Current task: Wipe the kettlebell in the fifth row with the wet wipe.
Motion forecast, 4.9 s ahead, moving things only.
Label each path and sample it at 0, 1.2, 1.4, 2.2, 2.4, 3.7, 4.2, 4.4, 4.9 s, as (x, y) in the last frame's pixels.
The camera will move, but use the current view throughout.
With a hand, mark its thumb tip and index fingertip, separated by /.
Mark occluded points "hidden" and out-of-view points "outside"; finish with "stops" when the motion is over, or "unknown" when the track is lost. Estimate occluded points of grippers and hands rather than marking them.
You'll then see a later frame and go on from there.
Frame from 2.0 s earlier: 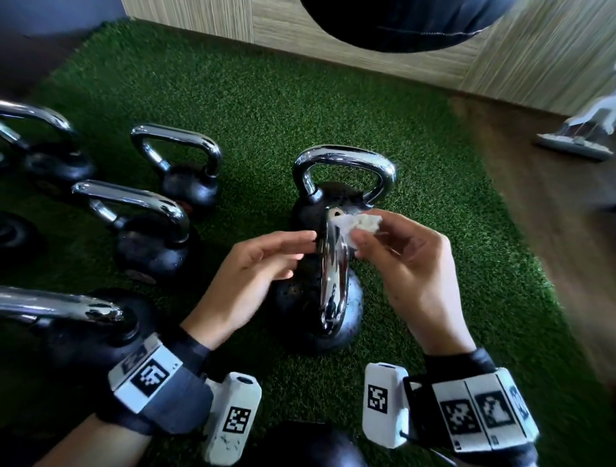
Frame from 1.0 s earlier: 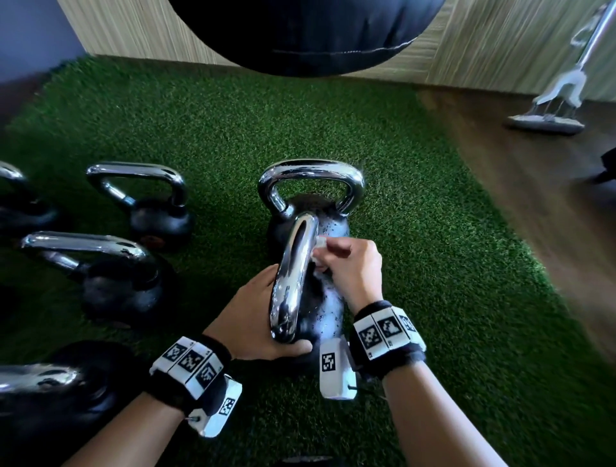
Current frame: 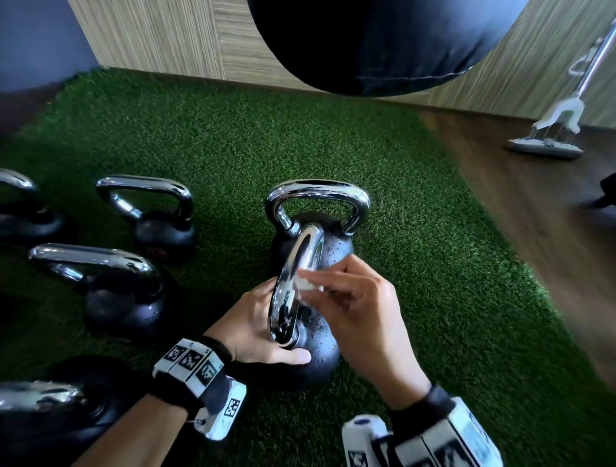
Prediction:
white wet wipe: (305, 282) hidden hidden (317, 287) (323, 279) (331, 262) (366, 282) (388, 315) (387, 317)
black kettlebell with chrome handle: (300, 316) (297, 333) (297, 333) (304, 329) (304, 330) (305, 329) (311, 335) (317, 341) (321, 343)
left hand: (309, 358)/(315, 301) (320, 390)/(312, 301) (311, 383)/(316, 302) (310, 378)/(308, 292) (310, 383)/(307, 294) (300, 380)/(285, 290) (268, 364)/(275, 316) (264, 335)/(272, 307) (260, 335)/(276, 303)
right hand: (303, 294)/(301, 278) (294, 358)/(290, 347) (293, 356)/(290, 349) (298, 309)/(314, 288) (312, 287)/(327, 277) (320, 273)/(303, 252) (347, 290)/(341, 272) (360, 326)/(361, 293) (357, 324)/(361, 305)

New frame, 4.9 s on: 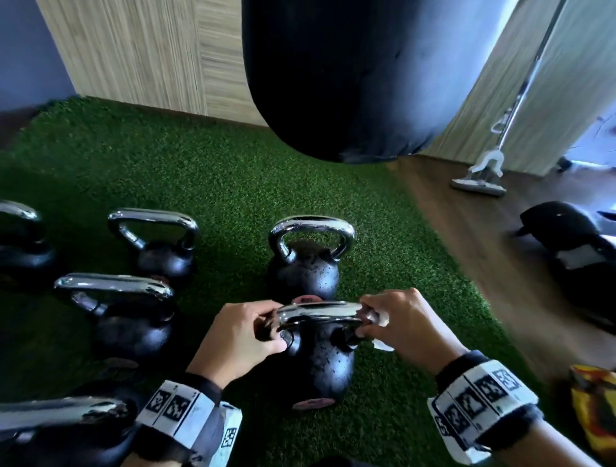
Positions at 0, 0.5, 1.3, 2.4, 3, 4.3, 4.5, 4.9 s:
white wet wipe: (379, 323) (392, 261) (322, 207) (357, 234) (352, 267) (311, 218) (316, 218) (281, 224)
black kettlebell with chrome handle: (318, 354) (311, 336) stops
left hand: (279, 345)/(291, 317) (283, 281)/(263, 246) (312, 269)/(287, 251) (312, 268)/(293, 249) (281, 263)/(275, 258) (307, 214)/(310, 202) (311, 214)/(317, 209) (275, 224)/(277, 214)
right hand: (357, 330)/(359, 315) (387, 271)/(382, 244) (322, 211)/(321, 189) (355, 242)/(355, 229) (353, 272)/(352, 267) (344, 256)/(341, 242) (325, 266)/(325, 252) (325, 264)/(327, 253)

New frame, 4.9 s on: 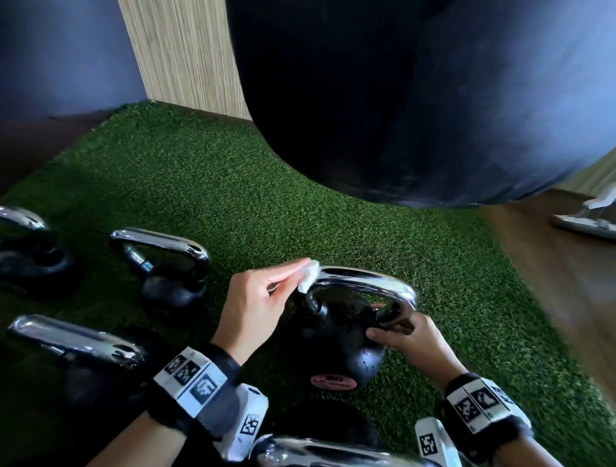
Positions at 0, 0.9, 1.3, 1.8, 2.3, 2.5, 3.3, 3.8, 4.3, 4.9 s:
white wet wipe: (309, 275) (293, 299) (310, 264) (324, 263) (321, 253) (329, 255) (345, 326) (332, 325) (327, 272) (377, 260)
black kettlebell with chrome handle: (344, 329) (344, 330) (340, 317) (331, 314) stops
left hand: (300, 276)/(305, 260) (309, 304)/(304, 302) (322, 262)/(306, 277) (320, 266)/(316, 274) (324, 251)/(318, 249) (327, 252)/(326, 247) (340, 338)/(339, 322) (328, 330)/(327, 315) (311, 284)/(317, 264) (329, 361)/(317, 278)
right hand: (366, 337)/(371, 317) (368, 337)/(376, 310) (364, 353)/(374, 345) (333, 312)/(333, 299) (334, 315)/(332, 301) (334, 314)/(331, 295) (336, 323)/(333, 299) (360, 299)/(353, 293) (327, 287)/(328, 255) (380, 272)/(385, 251)

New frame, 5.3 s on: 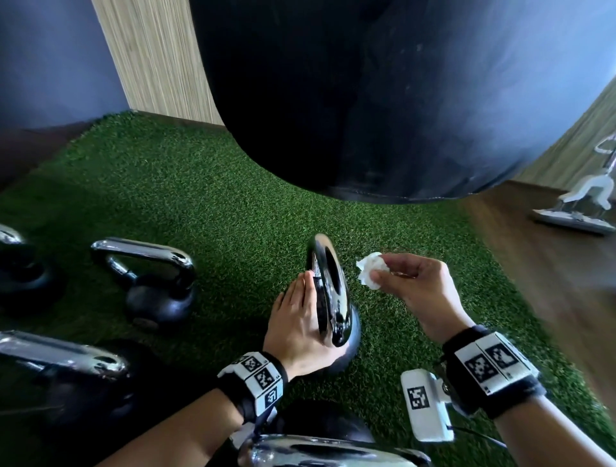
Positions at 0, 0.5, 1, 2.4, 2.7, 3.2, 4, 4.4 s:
white wet wipe: (371, 270) (356, 274) (339, 267) (326, 289) (324, 315) (321, 340) (309, 297) (304, 277)
left hand: (347, 332)/(309, 270) (332, 344)/(327, 282) (328, 350)/(325, 279) (319, 355)/(321, 277) (318, 354)/(323, 294) (317, 357)/(320, 286) (321, 357)/(329, 294) (313, 355)/(319, 277)
right hand: (374, 277)/(376, 262) (359, 283)/(362, 272) (337, 270)/(341, 258) (333, 290)/(333, 281) (329, 321)/(333, 312) (328, 331)/(325, 320) (316, 316)/(308, 319) (312, 310)/(310, 293)

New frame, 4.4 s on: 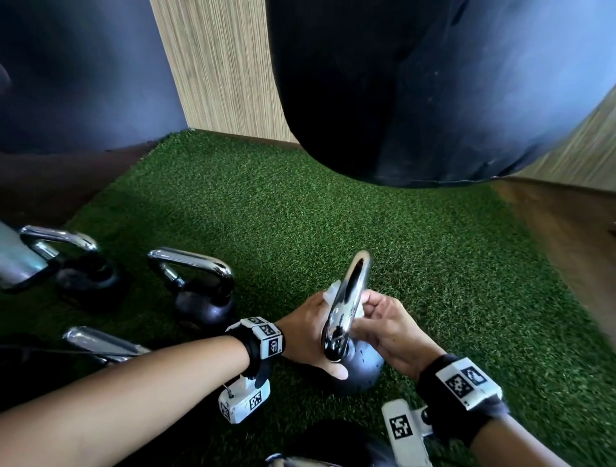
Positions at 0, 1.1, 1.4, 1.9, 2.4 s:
white wet wipe: (335, 294) (382, 266) (392, 260) (390, 263) (436, 302)
black kettlebell with chrome handle: (348, 329) (351, 329) (350, 331) (355, 334) (368, 328)
left hand: (343, 374)/(351, 293) (345, 382)/(352, 290) (350, 363)/(355, 287) (352, 334)/(345, 303) (339, 293)/(358, 257)
right hand: (342, 328)/(341, 310) (360, 292)/(367, 291) (387, 265)/(379, 244) (372, 279)/(368, 264) (416, 308)/(425, 283)

